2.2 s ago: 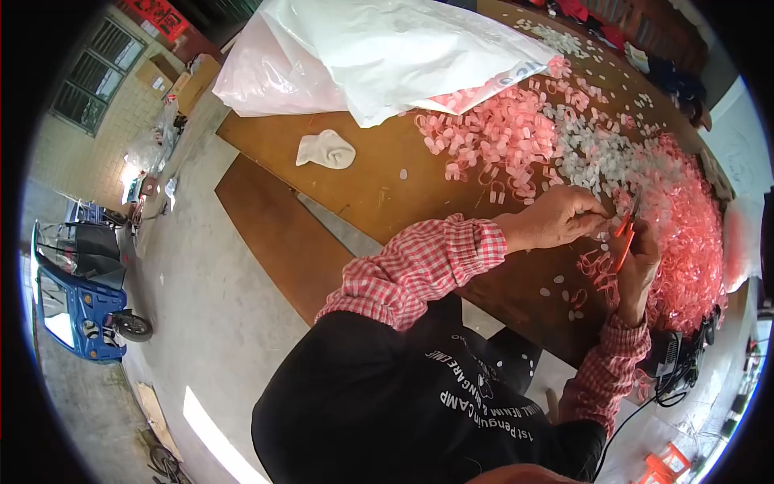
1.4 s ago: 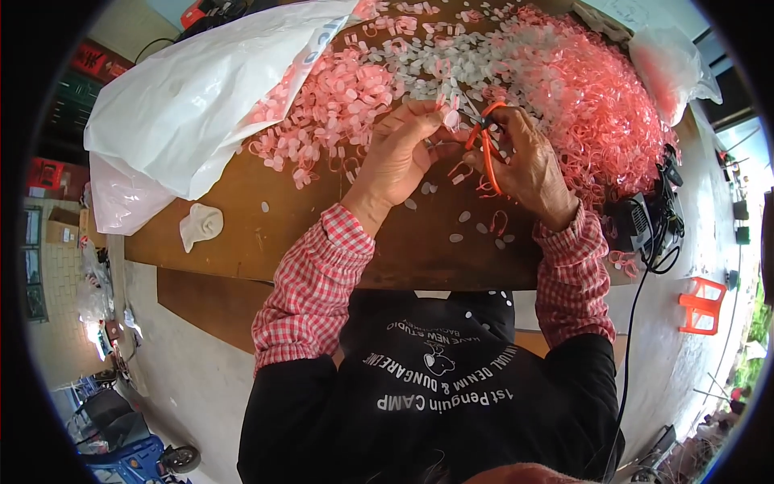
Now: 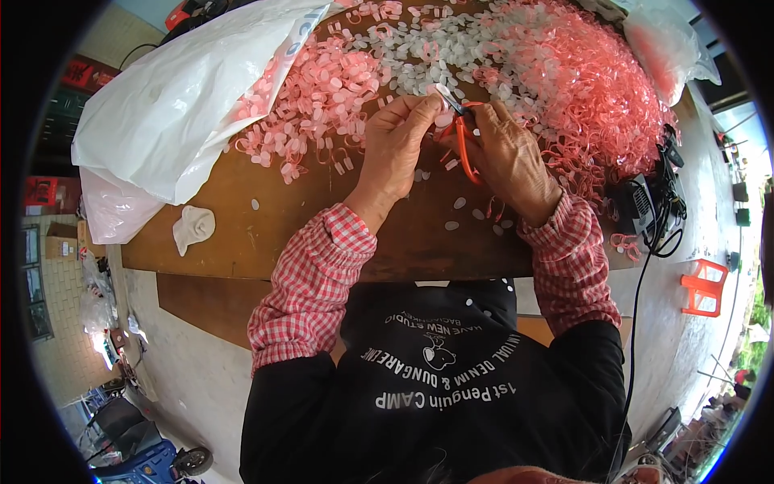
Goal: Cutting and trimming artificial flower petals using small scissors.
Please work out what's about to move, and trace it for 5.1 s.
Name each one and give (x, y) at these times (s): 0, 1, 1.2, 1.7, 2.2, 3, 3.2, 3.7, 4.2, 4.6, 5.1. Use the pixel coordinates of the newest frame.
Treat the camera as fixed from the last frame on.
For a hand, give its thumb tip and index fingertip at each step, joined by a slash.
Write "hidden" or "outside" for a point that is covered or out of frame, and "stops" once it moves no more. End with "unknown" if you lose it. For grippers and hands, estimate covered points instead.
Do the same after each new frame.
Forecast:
orange-handled scissors: (462, 117) (466, 118) (467, 119) (469, 120) (466, 121) (485, 101) (524, 85) (534, 79) (480, 115) (483, 108) (466, 120)
pink plastic petal piece: (441, 99) (437, 96) (431, 92) (445, 99) (446, 105) (466, 121) hidden hidden hidden hidden hidden
pink plastic petal piece: hidden hidden hidden hidden hidden hidden hidden hidden (428, 104) (454, 108) (439, 94)
left hand: (430, 103)/(439, 106) (444, 115)/(438, 109) (439, 110)/(431, 105) (451, 118)/(444, 113) (447, 113)/(439, 108) (458, 139)/(464, 133) (458, 127)/(458, 118) (448, 159)/(445, 146) (407, 90)/(416, 95) (434, 107)/(444, 110) (445, 117)/(442, 106)
right hand: (454, 142)/(473, 115) (450, 146)/(481, 118) (450, 150)/(478, 109) (450, 142)/(479, 113) (457, 130)/(484, 129) (471, 121)/(471, 110) (499, 99)/(492, 91) (520, 93)/(527, 87) (459, 140)/(482, 114) (461, 128)/(471, 107) (441, 159)/(469, 120)

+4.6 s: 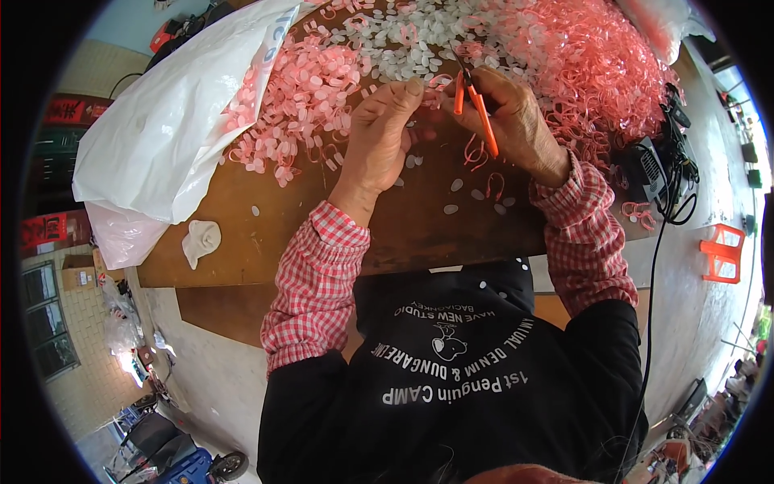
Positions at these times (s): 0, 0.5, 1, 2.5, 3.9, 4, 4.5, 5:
orange-handled scissors: (467, 85) (452, 100) (447, 105) (492, 64) (489, 71) (526, 50) (406, 114) (535, 32)
pink plastic petal piece: (435, 88) (416, 77) (422, 79) (447, 90) (451, 96) (447, 92) hidden hidden
left hand: (413, 91)/(426, 92) (427, 100)/(422, 88) (432, 101)/(427, 91) (430, 100)/(433, 93) (439, 96)/(433, 103) (448, 93)/(437, 90) unknown
right hand: (446, 109)/(455, 86) (431, 143)/(456, 99) (432, 145)/(448, 99) (457, 86)/(454, 92) (478, 104)/(483, 96) (509, 74)/(510, 74) (406, 123)/(422, 102) (522, 48)/(541, 47)

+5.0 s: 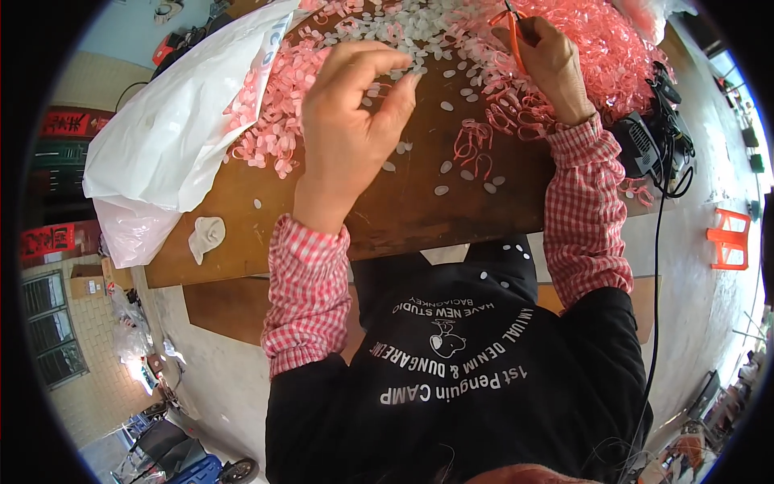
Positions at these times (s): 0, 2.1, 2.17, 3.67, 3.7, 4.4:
orange-handled scissors: (510, 18) (557, 25) (557, 30) (498, 34) (492, 34) (490, 35)
left hand: (400, 79)/(406, 61) (425, 254)/(443, 196) (438, 249)/(457, 193) (450, 8)/outside (442, 11)/(434, 4) outside
right hand: (498, 34)/(518, 32) (534, 8)/(528, 18) (533, 7)/(526, 19) (477, 51)/(486, 41) (474, 53)/(484, 43) (468, 49)/(478, 37)

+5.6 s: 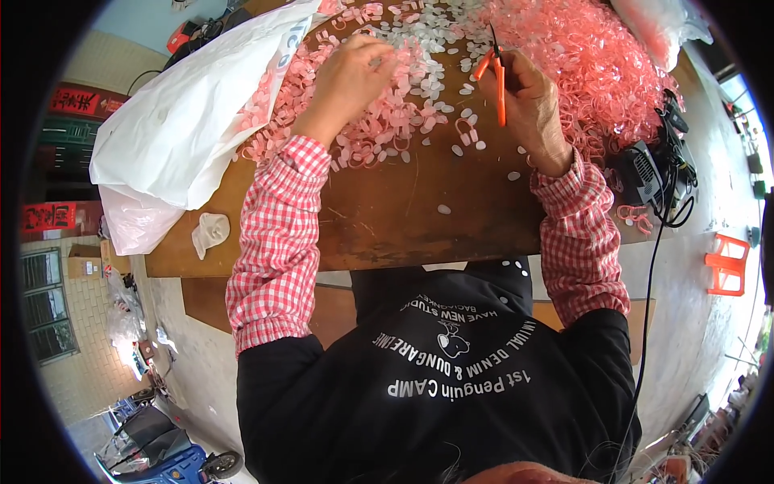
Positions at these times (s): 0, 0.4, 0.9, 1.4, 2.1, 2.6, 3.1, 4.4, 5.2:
orange-handled scissors: (497, 60) (485, 67) (487, 71) (478, 79) (450, 104) (446, 103) (448, 106) (461, 83) (493, 68)
pink plastic petal piece: (397, 58) (420, 60) (436, 85) (426, 82) (421, 78) (420, 77) (422, 78) (443, 98) (449, 95)
left hand: (394, 63)/(390, 49) (400, 62)/(412, 50) (418, 91)/(427, 81) (423, 95)/(424, 82) (428, 98)/(425, 82) (425, 98)/(423, 81) (435, 101)/(427, 86) (436, 100)/(437, 94) (438, 103)/(443, 93)
right hand: (479, 76)/(484, 67) (462, 86)/(464, 79) (463, 89)/(461, 81) (455, 104)/(473, 88) (440, 137)/(452, 111) (439, 133)/(446, 110) (437, 131)/(453, 122) (453, 102)/(474, 87) (462, 94)/(458, 82)

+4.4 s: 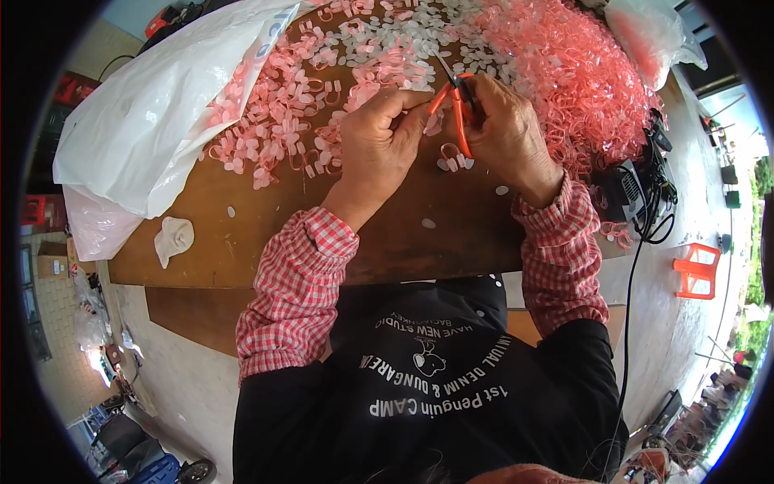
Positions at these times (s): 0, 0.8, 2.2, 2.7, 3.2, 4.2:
orange-handled scissors: (456, 90) (493, 77) (440, 102) (441, 104) (467, 90) (471, 85)
pink plastic petal piece: (435, 104) (443, 101) (412, 95) (410, 96) (398, 86) (422, 100)
left hand: (427, 106)/(429, 99) (431, 109)/(436, 99) (404, 96)/(406, 99) (406, 95)/(406, 94) (398, 87)/(397, 90) (407, 94)/(406, 84)
right hand: (445, 109)/(469, 94) (458, 101)/(452, 88) (434, 129)/(454, 92) (439, 125)/(455, 102) (443, 115)/(457, 113) (438, 111)/(431, 111)

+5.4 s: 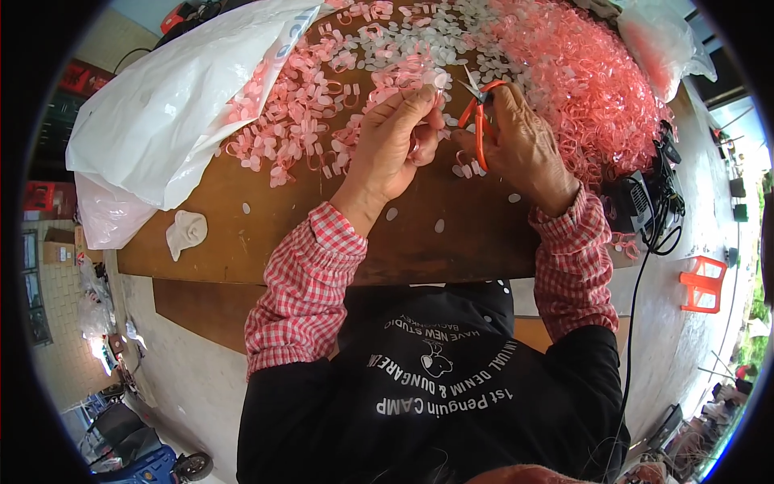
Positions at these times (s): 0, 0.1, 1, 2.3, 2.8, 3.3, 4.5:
orange-handled scissors: (480, 103) (471, 106) (459, 112) (494, 94) (465, 114) (462, 117) (527, 77)
pink plastic petal piece: (437, 82) (435, 84) (436, 90) (452, 103) (437, 92) (435, 94) (470, 79)
left hand: (424, 92)/(434, 104) (422, 90)/(433, 104) (428, 94)/(434, 114) (450, 122)/(446, 120) (438, 114)/(435, 106) (439, 118)/(436, 117) (460, 85)/(454, 81)
right hand: (459, 135)/(488, 95) (457, 137)/(482, 98) (454, 130)/(475, 114) (468, 114)/(495, 105) (446, 144)/(477, 113) (456, 134)/(475, 121) (509, 93)/(514, 91)

